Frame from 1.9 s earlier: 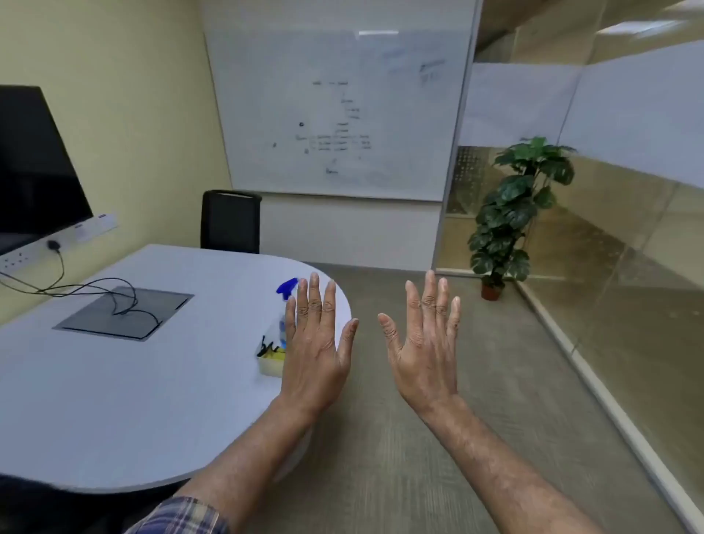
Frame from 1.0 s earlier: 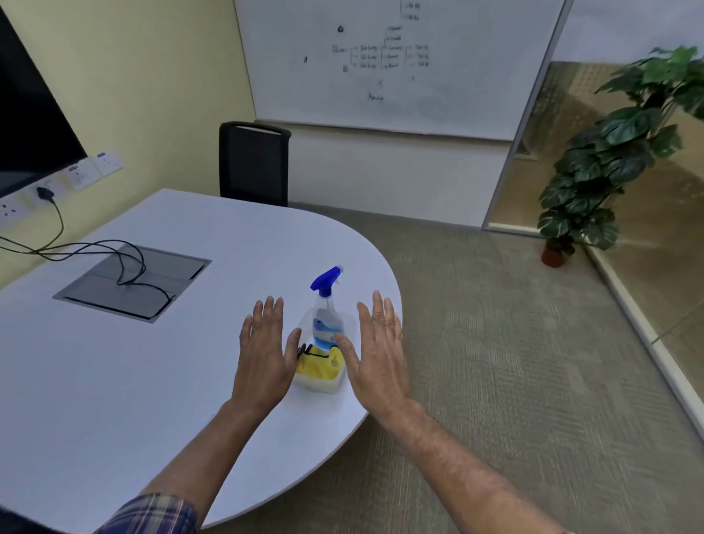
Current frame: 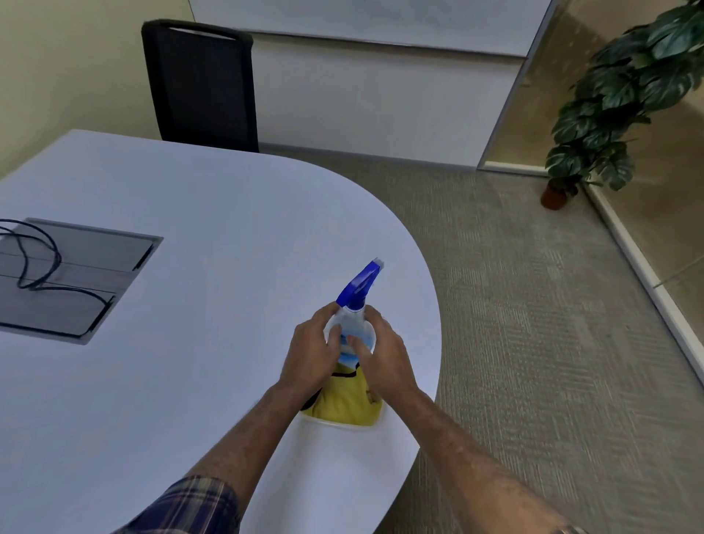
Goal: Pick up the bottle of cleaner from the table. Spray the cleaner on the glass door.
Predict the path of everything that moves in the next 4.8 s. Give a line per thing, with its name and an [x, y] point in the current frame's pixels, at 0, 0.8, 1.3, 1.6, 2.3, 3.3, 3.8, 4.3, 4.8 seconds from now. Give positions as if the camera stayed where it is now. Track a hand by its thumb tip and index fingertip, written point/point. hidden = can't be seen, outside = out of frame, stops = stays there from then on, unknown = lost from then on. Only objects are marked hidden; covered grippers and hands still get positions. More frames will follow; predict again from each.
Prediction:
clear spray bottle with blue nozzle: [352, 322] [349, 295] [459, 286] outside hidden hidden hidden hidden hidden
left hand: [335, 324]/[338, 304] [332, 300]/[330, 270] [427, 301]/[443, 243] outside unknown
right hand: [352, 334]/[361, 309] [338, 302]/[346, 278] [442, 299]/[460, 252] outside unknown

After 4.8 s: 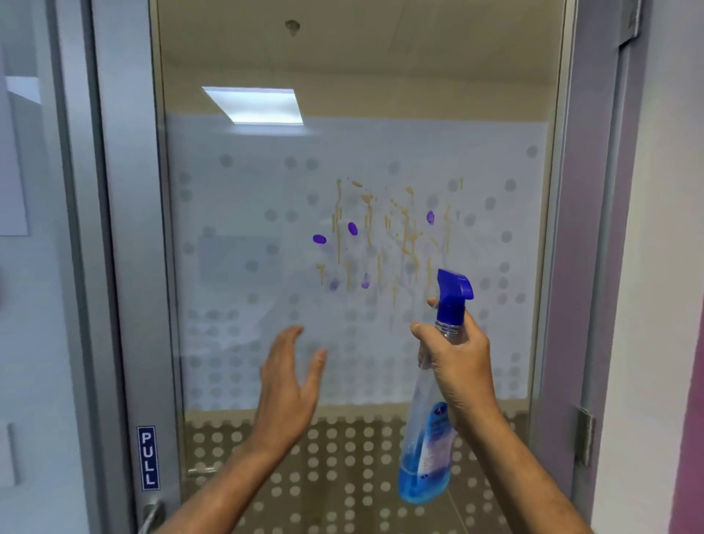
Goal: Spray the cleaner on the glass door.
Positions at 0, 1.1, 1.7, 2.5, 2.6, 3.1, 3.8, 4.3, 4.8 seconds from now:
clear spray bottle with blue nozzle: [436, 391] [462, 327] [468, 275] [374, 262] [368, 269] [369, 341] [439, 389] [433, 385] [430, 420]
left hand: [322, 354]/[302, 323] [288, 281]/[265, 257] [289, 283]/[265, 256] [290, 282]/[266, 257] [289, 283]/[266, 257] [289, 283]/[267, 257] [288, 283]/[266, 257] [313, 304]/[299, 274] [421, 443]/[411, 398]
right hand: [417, 324]/[428, 300] [455, 267]/[463, 252] [464, 221]/[476, 209] [351, 209]/[355, 196] [342, 218]/[345, 204] [338, 293]/[339, 278] [423, 336]/[429, 321] [420, 322]/[434, 308] [412, 348]/[421, 329]

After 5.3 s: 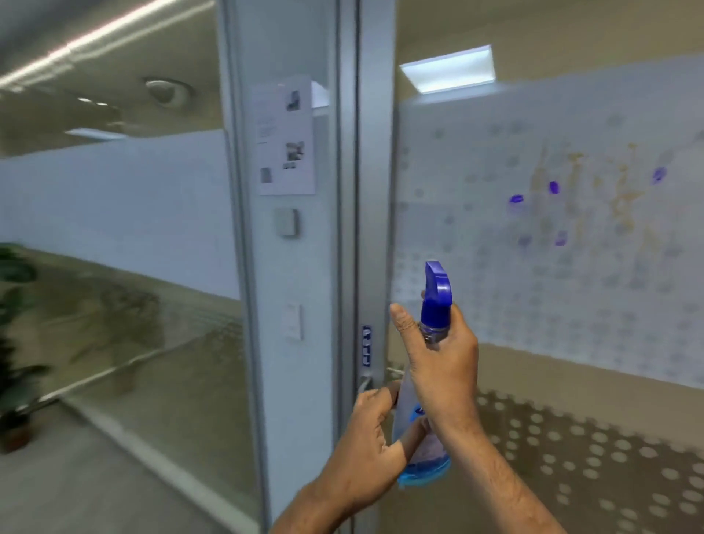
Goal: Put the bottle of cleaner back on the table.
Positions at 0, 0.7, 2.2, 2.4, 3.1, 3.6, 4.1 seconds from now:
clear spray bottle with blue nozzle: [425, 380] outside hidden hidden hidden hidden hidden
left hand: [435, 413]/[429, 382] outside unknown
right hand: [395, 310]/[409, 311] outside unknown

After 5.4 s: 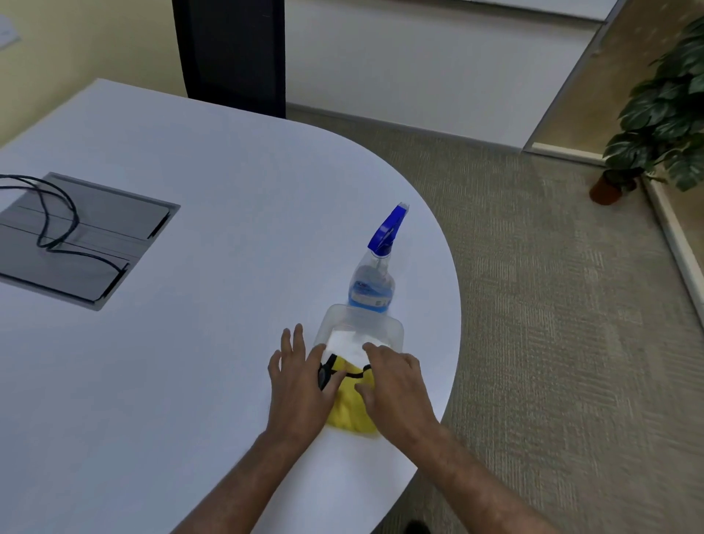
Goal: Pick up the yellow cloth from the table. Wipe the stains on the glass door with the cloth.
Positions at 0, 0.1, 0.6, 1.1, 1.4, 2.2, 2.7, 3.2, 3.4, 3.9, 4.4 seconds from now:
yellow cloth with black trim: [348, 399] [348, 399] [345, 397] [346, 394] [349, 379] [376, 384] outside hidden hidden hidden hidden
left hand: [341, 367]/[324, 344] [337, 370]/[321, 348] [321, 376]/[319, 372] [323, 376]/[321, 373] [328, 374]/[317, 344] [369, 377]/[362, 368] outside unknown
right hand: [357, 376]/[365, 337] [351, 386]/[361, 344] [365, 402]/[362, 354] [375, 392]/[356, 357] [381, 378]/[363, 337] [426, 364]/[440, 315] outside unknown

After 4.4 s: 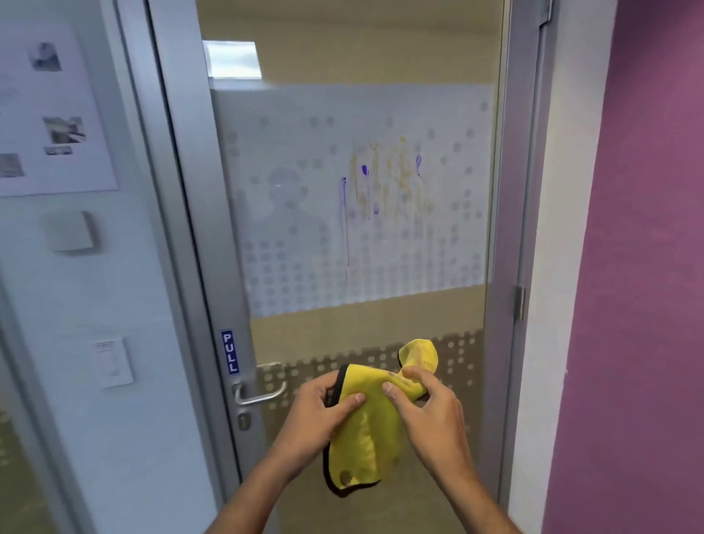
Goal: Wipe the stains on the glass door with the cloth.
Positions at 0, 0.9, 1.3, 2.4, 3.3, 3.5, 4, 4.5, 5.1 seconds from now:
yellow cloth with black trim: [372, 418] [362, 286] [362, 274] [373, 271] [373, 266] [372, 270] [374, 268] [364, 252] [357, 224]
left hand: [364, 395]/[368, 379] [353, 270]/[352, 263] [342, 259]/[342, 255] [349, 248]/[344, 244] [349, 250]/[342, 245] [340, 248]/[323, 227] [313, 213]/[297, 192] [310, 212]/[298, 192] [304, 211]/[296, 191]
right hand: [384, 383]/[399, 365] [376, 273]/[393, 255] [361, 269]/[384, 258] [406, 240]/[404, 240] [356, 267]/[373, 251] [348, 265]/[372, 247] [348, 260]/[374, 244] [340, 244]/[351, 225] [332, 217]/[343, 197]

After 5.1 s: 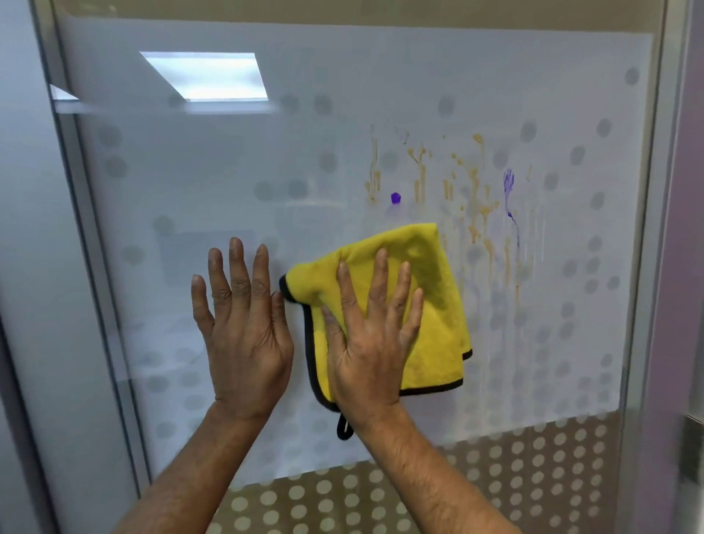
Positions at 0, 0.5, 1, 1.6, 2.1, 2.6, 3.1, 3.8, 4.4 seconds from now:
yellow cloth with black trim: [381, 316] [489, 386] [528, 261] [413, 240] [559, 264] [434, 121] [387, 232] [479, 330] [471, 318]
left hand: [267, 291]/[249, 248] [274, 287]/[247, 244] [277, 284]/[247, 242] [279, 277]/[248, 234] [286, 270]/[250, 229] [290, 269]/[251, 229] [284, 268]/[246, 231] [293, 270]/[249, 230] [292, 273]/[248, 233]
right hand: [326, 301]/[350, 258] [453, 367]/[477, 327] [499, 220]/[523, 197] [353, 229]/[363, 189] [529, 228]/[546, 202] [376, 87]/[386, 49] [330, 236]/[327, 197] [444, 314]/[457, 280] [383, 314]/[461, 272]

